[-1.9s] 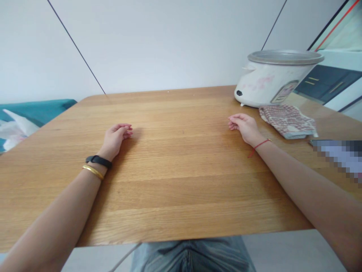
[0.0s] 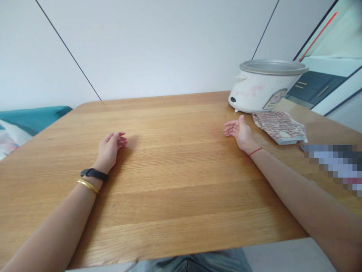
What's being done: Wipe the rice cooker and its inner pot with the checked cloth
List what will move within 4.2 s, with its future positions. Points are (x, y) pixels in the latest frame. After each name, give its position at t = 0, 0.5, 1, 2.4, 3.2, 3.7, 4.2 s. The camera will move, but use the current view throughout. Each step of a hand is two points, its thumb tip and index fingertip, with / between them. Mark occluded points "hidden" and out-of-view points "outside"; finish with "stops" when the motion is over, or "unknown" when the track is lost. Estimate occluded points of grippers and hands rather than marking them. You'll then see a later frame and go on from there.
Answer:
white rice cooker: (264, 87) (264, 87) (259, 89) (116, 97) (105, 97) stops
checked cloth: (280, 127) (280, 127) (280, 127) (280, 127) (285, 135) (152, 146) hidden
left hand: (120, 133)/(124, 134) (122, 132)/(127, 135) (126, 131)/(130, 136) (123, 95)/(112, 81) (131, 114)/(126, 90) (166, 152)/(162, 141) unknown
right hand: (244, 112)/(226, 126) (251, 90)/(272, 68) (252, 81)/(267, 83) (206, 139)/(207, 130) (230, 122)/(238, 116) (203, 140)/(202, 119) (212, 134)/(211, 125)

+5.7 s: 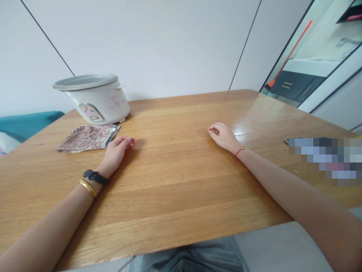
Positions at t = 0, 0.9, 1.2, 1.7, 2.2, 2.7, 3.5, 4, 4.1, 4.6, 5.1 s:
right hand: (210, 131)/(208, 132) (210, 132)/(208, 133) (210, 132)/(208, 134) (209, 133)/(208, 134) (209, 133)/(207, 135) (209, 133)/(207, 135) (209, 133)/(207, 136) (209, 133)/(207, 136) (209, 133)/(207, 136) (210, 134)/(207, 123) (213, 131)/(212, 126)

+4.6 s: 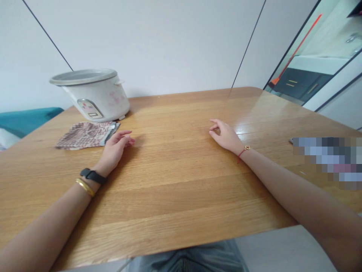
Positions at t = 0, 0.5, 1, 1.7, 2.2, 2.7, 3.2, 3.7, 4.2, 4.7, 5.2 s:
left hand: (132, 136)/(131, 133) (132, 137)/(133, 136) (137, 143)/(132, 132) (136, 141)/(137, 138) (135, 141)/(136, 139) (136, 142)/(136, 141) (136, 142)/(136, 140) (141, 145)/(134, 139) (140, 144)/(135, 139) stops
right hand: (211, 132)/(209, 122) (214, 130)/(214, 124) (213, 132)/(214, 124) (213, 133)/(215, 130) (214, 134)/(215, 126) (215, 133)/(215, 128) (215, 135)/(216, 134) stops

